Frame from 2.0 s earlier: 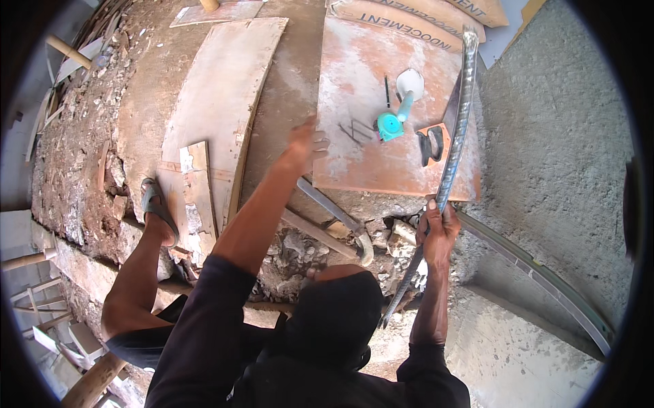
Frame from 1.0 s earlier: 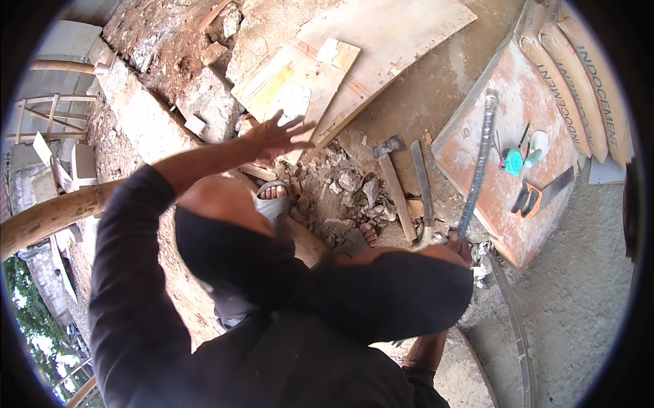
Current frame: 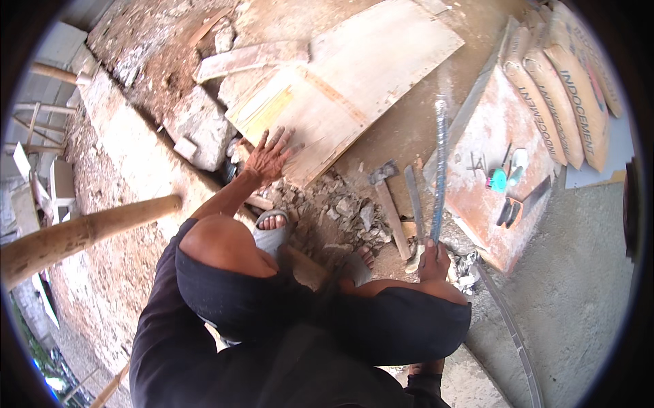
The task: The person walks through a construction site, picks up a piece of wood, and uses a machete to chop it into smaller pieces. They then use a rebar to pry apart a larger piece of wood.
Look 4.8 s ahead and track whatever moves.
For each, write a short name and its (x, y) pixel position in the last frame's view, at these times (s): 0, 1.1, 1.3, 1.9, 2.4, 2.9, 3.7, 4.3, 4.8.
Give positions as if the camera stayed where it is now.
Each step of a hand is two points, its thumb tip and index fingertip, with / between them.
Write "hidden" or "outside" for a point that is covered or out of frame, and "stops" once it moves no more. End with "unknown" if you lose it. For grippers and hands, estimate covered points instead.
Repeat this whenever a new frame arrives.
hooked steel rebar crowbar: (436, 224) (465, 221) (472, 221) (517, 207) (539, 207) (553, 104) (494, 52) (463, 14) (482, 25)
plywood panel with timber batten: (337, 87) (372, 14) (354, 20) (329, 44) (286, 83) (294, 94) (307, 60) (317, 47) (309, 66)
left hand: (284, 175)/(303, 143) (289, 29)/(277, 12) (274, 72)/(262, 52) (268, 133)/(265, 109) (220, 208)/(217, 194) (230, 238)/(227, 217) (275, 134)/(236, 92) (283, 140)/(245, 97) (291, 143)/(250, 103)
right hand: (428, 242)/(425, 245) (453, 243)/(445, 247) (464, 246)/(454, 252) (506, 224)/(507, 222) (541, 226)/(547, 203) (489, 105)/(487, 108) (436, 80)/(438, 76) (432, 59)/(432, 45) (432, 63)/(431, 41)

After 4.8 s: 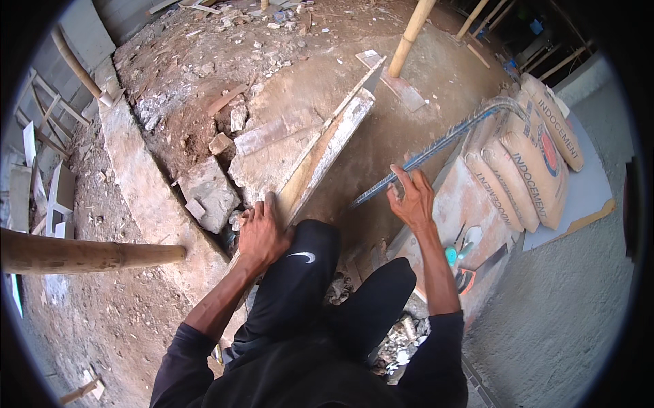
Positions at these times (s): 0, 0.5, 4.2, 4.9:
hooked steel rebar crowbar: (434, 149) (447, 161) (442, 42) (318, 35)
plywood panel with timber batten: (310, 171) (319, 168) (317, 179) (322, 184)
left hand: (292, 230)/(267, 195) (305, 228)/(293, 195) (309, 231)/(305, 200) (312, 234)/(309, 204)
right hand: (394, 180)/(395, 165) (416, 166)/(411, 169) outside outside

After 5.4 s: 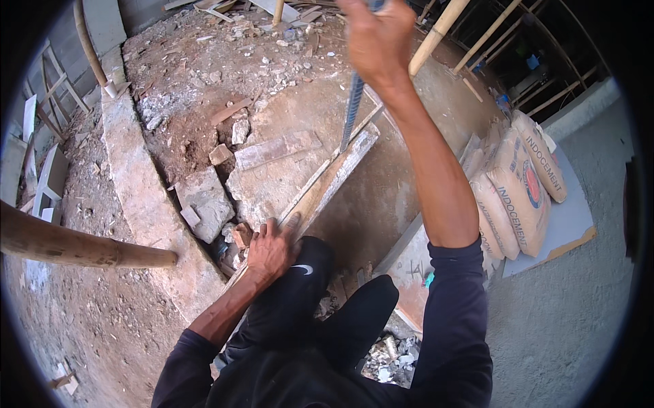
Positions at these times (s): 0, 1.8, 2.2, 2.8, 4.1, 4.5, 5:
hooked steel rebar crowbar: (363, 61) (481, 118) (487, 124) (396, 78) (477, 168) (480, 195) (489, 161)
plywood panel with timber batten: (313, 197) (313, 199) (319, 209) (319, 218) (324, 202) (322, 199) (327, 206)
left hand: (300, 245)/(296, 217) (302, 249)/(301, 221) (306, 255)/(306, 226) (318, 262)/(320, 235) (304, 252)/(303, 224) (303, 250)/(298, 221) (310, 255)/(307, 227)
right hand: outside/(325, 2) (542, 93)/(531, 91) (553, 86)/(544, 75) (415, 4)/(415, 19) (533, 154)/(517, 181) (526, 195)/(509, 214) (529, 137)/(522, 159)

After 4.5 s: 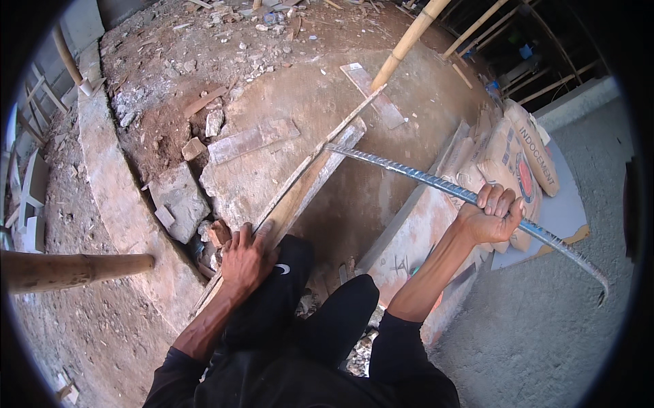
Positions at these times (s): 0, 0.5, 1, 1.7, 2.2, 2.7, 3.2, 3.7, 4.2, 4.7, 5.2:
hooked steel rebar crowbar: (470, 196) (483, 159) (380, 49) (456, 182) (516, 129) (501, 96) (458, 71) (458, 158) (441, 56) (348, 47) (495, 88)
plywood panel with timber batten: (293, 197) (299, 203) (289, 205) (281, 190) (293, 201) (293, 200) (296, 199) (285, 190) (301, 203) (311, 201) (300, 201)
left hand: (275, 253)/(268, 222) (282, 257)/(278, 227) (271, 255)/(265, 225) (259, 249)/(257, 215) (271, 256)/(270, 224) (272, 260)/(271, 228) (274, 259)/(272, 228) (261, 252)/(257, 219) (282, 263)/(281, 234) stops
right hand: (523, 200)/(503, 219) (532, 135)/(522, 160) outside (515, 186)/(500, 196) (584, 122)/(569, 102) (580, 80)/(571, 69) (506, 42)/(490, 42) (512, 164)/(501, 174) (457, 2)/(460, 15) outside (542, 50)/(534, 58)

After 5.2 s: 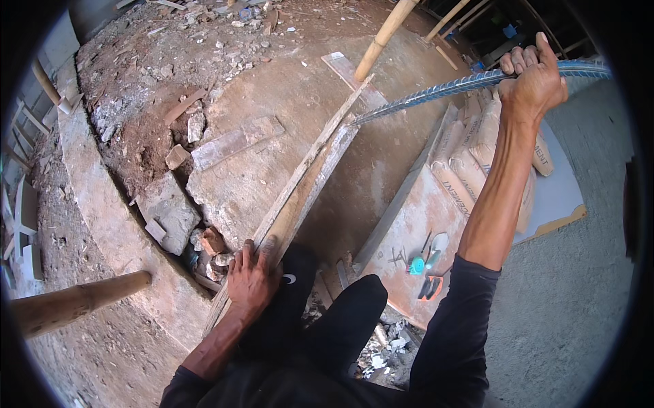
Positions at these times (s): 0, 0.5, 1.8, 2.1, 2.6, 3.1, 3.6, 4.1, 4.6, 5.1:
hooked steel rebar crowbar: (490, 78) (478, 79) (321, 50) (349, 34) (463, 98) (460, 131) (461, 104) (442, 86) (477, 134) (485, 152)
plywood panel with timber batten: (290, 204) (290, 202) (292, 208) (282, 199) (275, 203) (267, 193) (275, 198) (270, 200) (288, 212) (278, 216)
left hand: (276, 266)/(270, 237) (278, 267)/(272, 238) (280, 269)/(275, 241) (268, 260)/(260, 232) (263, 260)/(255, 229) (257, 255)/(242, 225) (265, 260)/(253, 229) (255, 255)/(242, 225) (274, 268)/(264, 235) (273, 265)/(262, 233)
right hand: (541, 40)/(532, 47) (533, 59)/(513, 48) outside outside (514, 72)/(509, 90) (514, 124)/(501, 143) (501, 72)/(497, 97) (487, 54)/(481, 70) (524, 112)/(515, 130) (580, 103)/(568, 96)

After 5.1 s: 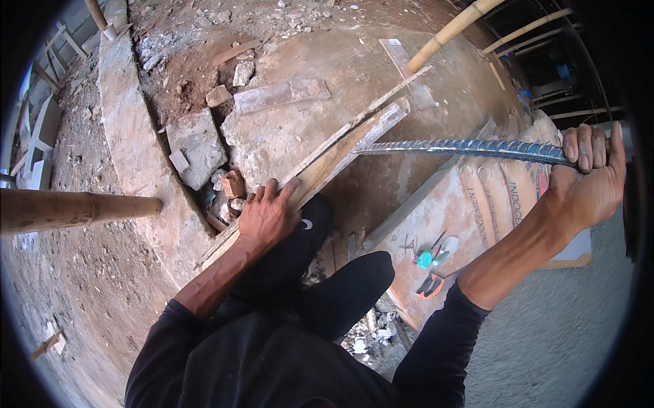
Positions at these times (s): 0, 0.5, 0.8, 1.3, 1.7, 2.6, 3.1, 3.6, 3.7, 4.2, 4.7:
hooked steel rebar crowbar: (526, 151) (499, 129) (481, 99) (476, 196) (482, 211) (327, 31) (462, 217) (468, 235) (486, 219) (416, 68) (301, 46)
plywood panel with timber batten: (315, 168) (307, 172) (306, 174) (298, 183) (306, 180) (303, 185) (301, 184) (312, 184) (309, 186) (308, 183) (302, 191)
left hand: (295, 216)/(294, 181) (297, 216)/(295, 181) (297, 216)/(295, 180) (284, 226)/(258, 192) (292, 234)/(269, 201) (294, 238)/(273, 204) (291, 235)/(268, 201) (295, 236)/(272, 206) (298, 236)/(274, 206) (297, 243)/(274, 209) (295, 242)/(274, 209)
right hand: (611, 133)/(602, 124) (586, 87)/(582, 106) (553, 38)/(542, 31) (574, 215)/(550, 237) (572, 234)/(548, 250) outside (556, 254)/(531, 266) (541, 261)/(522, 273) (569, 235)/(550, 250) outside outside

